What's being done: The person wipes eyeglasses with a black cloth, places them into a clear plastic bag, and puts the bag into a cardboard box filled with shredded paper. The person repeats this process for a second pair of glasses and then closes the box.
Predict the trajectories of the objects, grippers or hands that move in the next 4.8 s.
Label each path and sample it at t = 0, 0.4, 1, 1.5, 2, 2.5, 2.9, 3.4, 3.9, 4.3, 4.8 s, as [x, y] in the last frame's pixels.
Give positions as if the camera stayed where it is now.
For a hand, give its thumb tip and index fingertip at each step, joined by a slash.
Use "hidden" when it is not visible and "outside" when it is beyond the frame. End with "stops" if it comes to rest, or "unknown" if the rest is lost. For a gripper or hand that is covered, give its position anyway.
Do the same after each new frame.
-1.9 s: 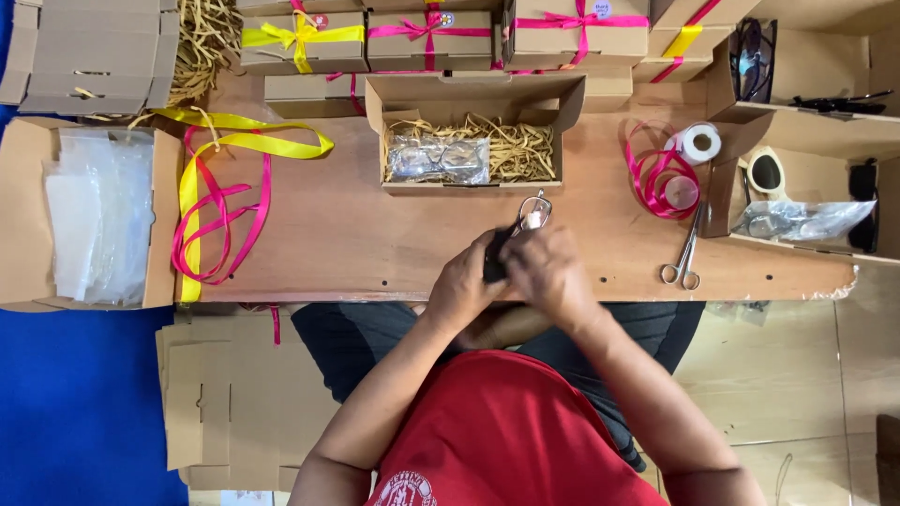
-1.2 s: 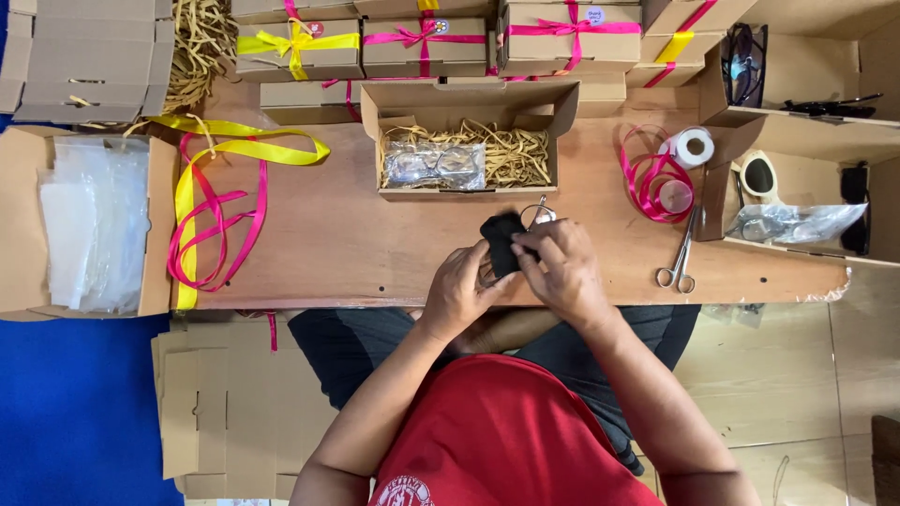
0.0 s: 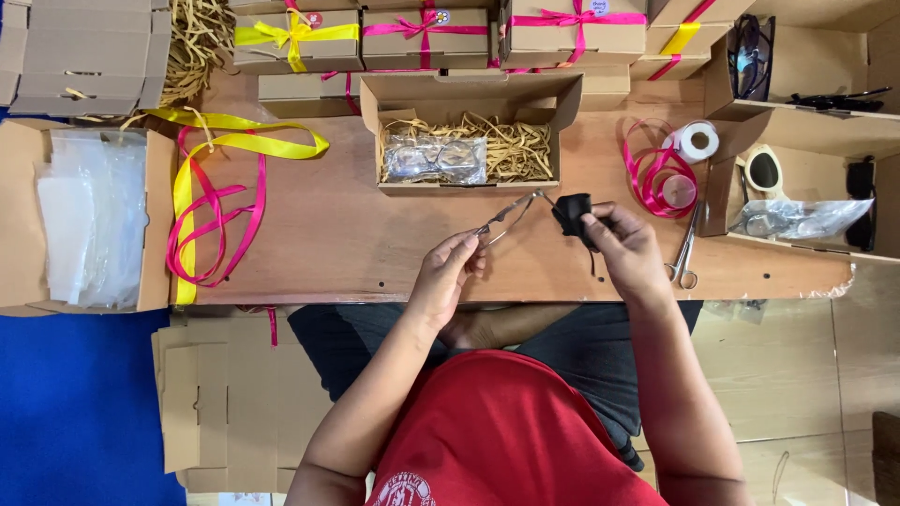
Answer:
thin dark-framed eyeglasses: [506, 221] [518, 228] [493, 225] [488, 218] [493, 219] [499, 227] [509, 246] [507, 248] [497, 241] [504, 253] [507, 262]
black cleaning cloth: [572, 216] [526, 232] [538, 236] [540, 232] [492, 249] [498, 246] [523, 205] [558, 199] [567, 212] [519, 232] [526, 234]
left hand: [474, 240]/[484, 232] [493, 245]/[509, 243] [488, 243]/[505, 242] [466, 234]/[501, 231] [475, 233]/[498, 243] [477, 245]/[497, 256] [490, 255]/[509, 276] [481, 251]/[518, 269] [467, 245]/[509, 259] [477, 250]/[517, 265] [488, 256]/[527, 273]
right hand: [580, 221]/[578, 214] [536, 224]/[534, 225] [536, 233]/[539, 238] [539, 247]/[542, 245] [493, 256]/[497, 252] [499, 255]/[503, 252] [534, 209]/[536, 206] [574, 203]/[570, 201] [592, 207]/[590, 208] [540, 235]/[533, 229] [524, 229]/[552, 193]

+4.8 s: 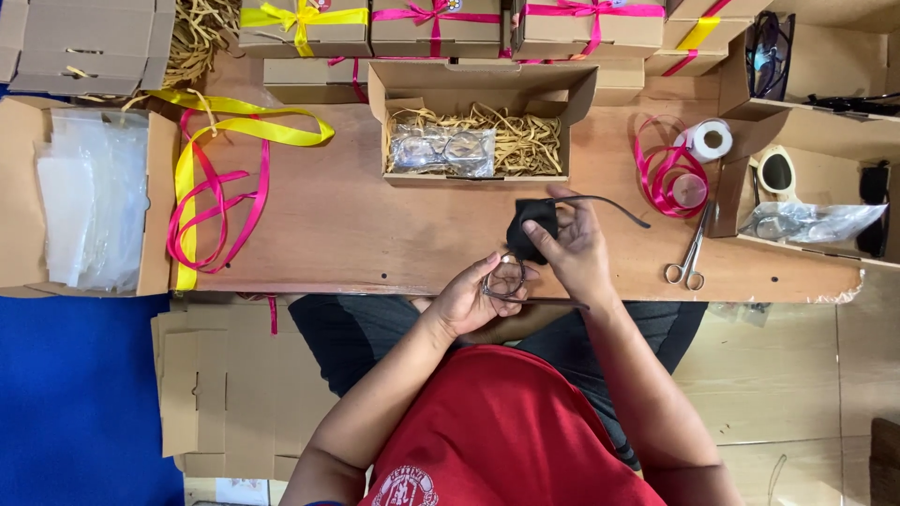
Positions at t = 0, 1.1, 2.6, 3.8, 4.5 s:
thin dark-framed eyeglasses: [512, 259] [512, 264] [504, 223] stops
black cleaning cloth: [532, 231] [533, 242] [511, 245] [517, 256] [509, 251]
left hand: [492, 251]/[531, 269] [490, 255]/[529, 278] [489, 247]/[514, 238] [511, 240]/[510, 229] [504, 231]/[502, 226]
right hand: [531, 225]/[560, 190] [530, 241]/[544, 186] [534, 250]/[512, 236] [520, 250]/[526, 216] [512, 269]/[518, 212]

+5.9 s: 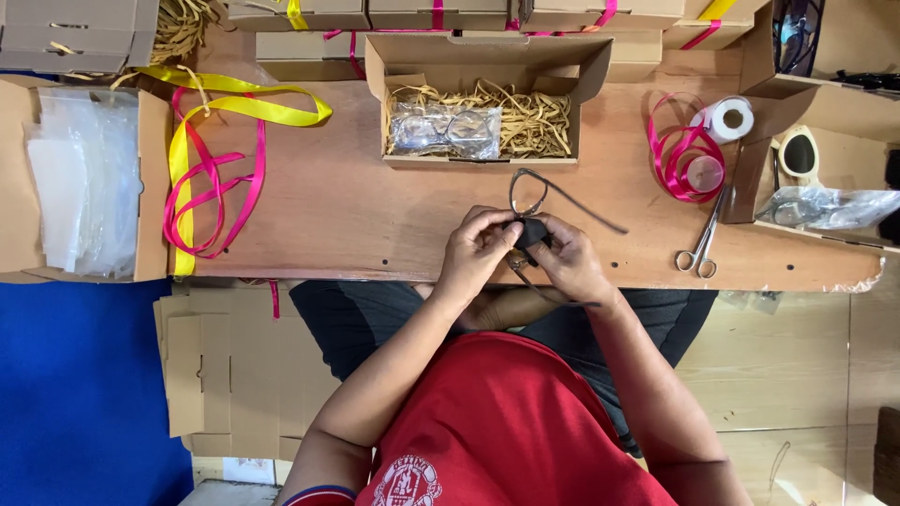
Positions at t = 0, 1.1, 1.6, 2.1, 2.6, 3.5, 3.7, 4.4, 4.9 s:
thin dark-framed eyeglasses: [523, 216] [522, 240] [528, 258] [516, 261] [498, 222] [520, 233] [519, 238] [538, 234] [537, 247]
black cleaning cloth: [529, 236] [537, 206] [539, 212] [583, 200] [620, 212] [515, 252] [520, 254] [510, 272] [514, 279]
left hand: [524, 231]/[518, 217] [522, 239]/[522, 235] [523, 257]/[525, 255] [512, 263]/[509, 266] [494, 234]/[497, 232] [504, 224]/[507, 213] [512, 230]/[514, 218] [506, 254]/[519, 217] [517, 268]/[529, 234]
right hand: [524, 240]/[523, 233] [532, 216]/[542, 178] [528, 212]/[530, 185] [559, 204]/[571, 183] [649, 199]/[653, 175] [522, 231]/[519, 200] [517, 237]/[520, 197] [512, 258]/[502, 210] [504, 265]/[517, 262]

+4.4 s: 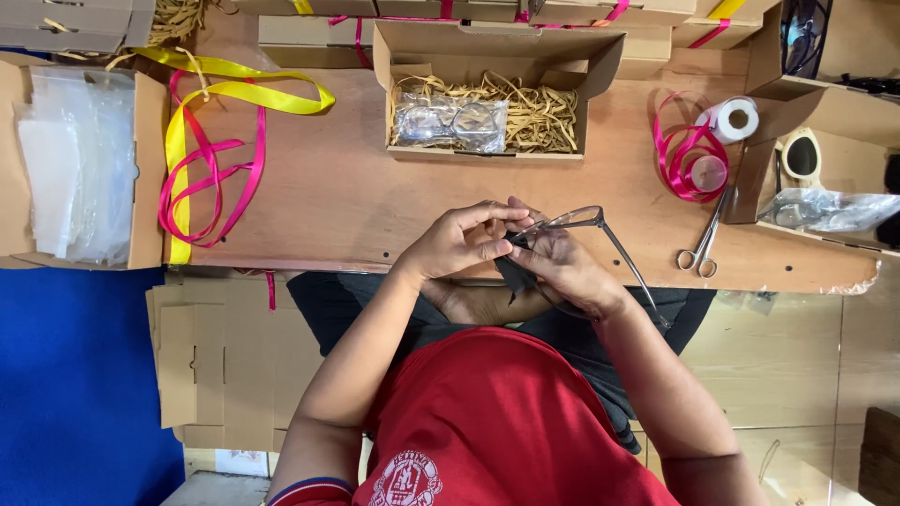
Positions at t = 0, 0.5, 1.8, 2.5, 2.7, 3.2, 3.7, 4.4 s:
thin dark-framed eyeglasses: [544, 229] [542, 242] [496, 176] [539, 216] [537, 215] [538, 210] [560, 206] [565, 229]
black cleaning cloth: [515, 267] [518, 274] [642, 217] [556, 185] [549, 188] [578, 195] [560, 227] [574, 245]
left hand: [512, 249]/[526, 212] [522, 264]/[535, 229] [498, 209]/[500, 193] [533, 251]/[524, 229] [529, 251]/[521, 229] [533, 252]/[522, 215] [554, 258]/[534, 209] [549, 244]/[554, 232]
right hand: [517, 253]/[507, 205] [508, 260]/[521, 258] [674, 215]/[665, 192] [544, 192]/[543, 180] [551, 187]/[554, 174] [576, 207]/[581, 192] [558, 233]/[573, 217] [569, 249]/[583, 230]

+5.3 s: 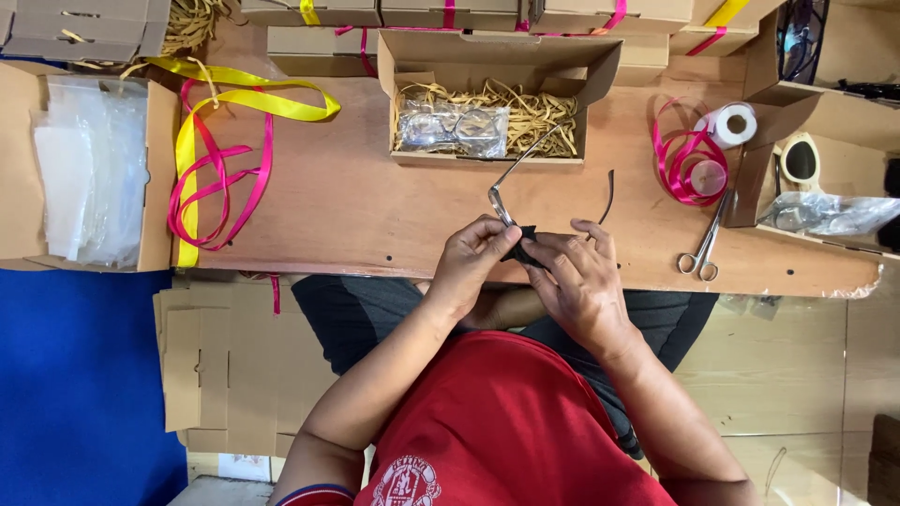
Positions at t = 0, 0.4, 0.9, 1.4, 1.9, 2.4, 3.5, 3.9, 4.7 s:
thin dark-framed eyeglasses: [509, 224] [496, 220] [466, 215] [507, 238] [502, 237] [492, 221] [483, 209] [490, 220] [480, 211]
black cleaning cloth: [523, 247] [517, 255] [552, 260] [518, 217] [522, 229] [519, 201] [591, 185] stops
left hand: [515, 235]/[517, 238] [492, 212]/[499, 215] [444, 201]/[476, 200] [499, 225]/[517, 236] [497, 225]/[510, 240] [484, 207]/[505, 216] [477, 202]/[484, 191] [491, 221]/[494, 210] [480, 204]/[489, 199]
right hand: [529, 257]/[524, 242] [531, 265]/[522, 255] [567, 265]/[574, 245] [522, 204]/[532, 190] [526, 223]/[521, 215] [539, 226]/[533, 219] [577, 231]/[581, 209] [498, 221]/[500, 216] [531, 230]/[521, 217]

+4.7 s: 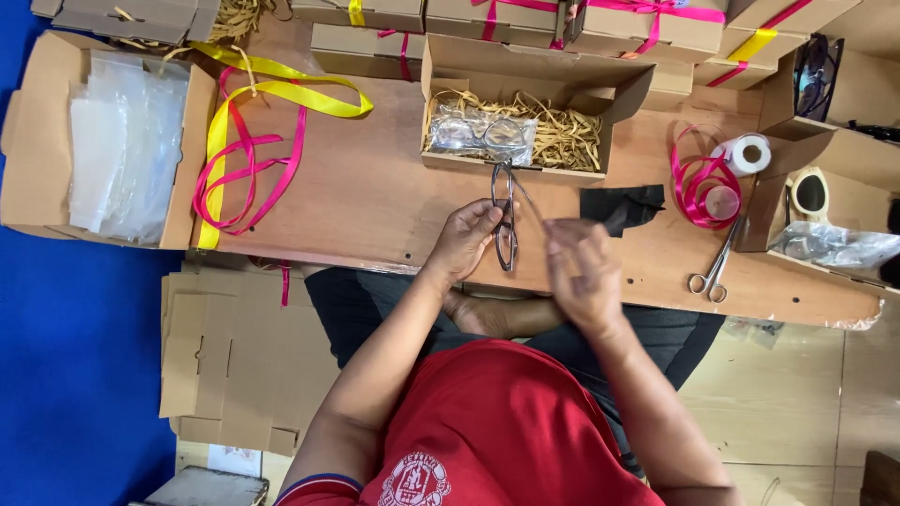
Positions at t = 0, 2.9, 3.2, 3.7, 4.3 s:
thin dark-framed eyeglasses: [503, 216] [469, 227] stops
left hand: [502, 211]/[510, 207] [298, 179]/[302, 175] [129, 158]/[119, 155] [161, 150]/[139, 148] [119, 158]/[115, 165]

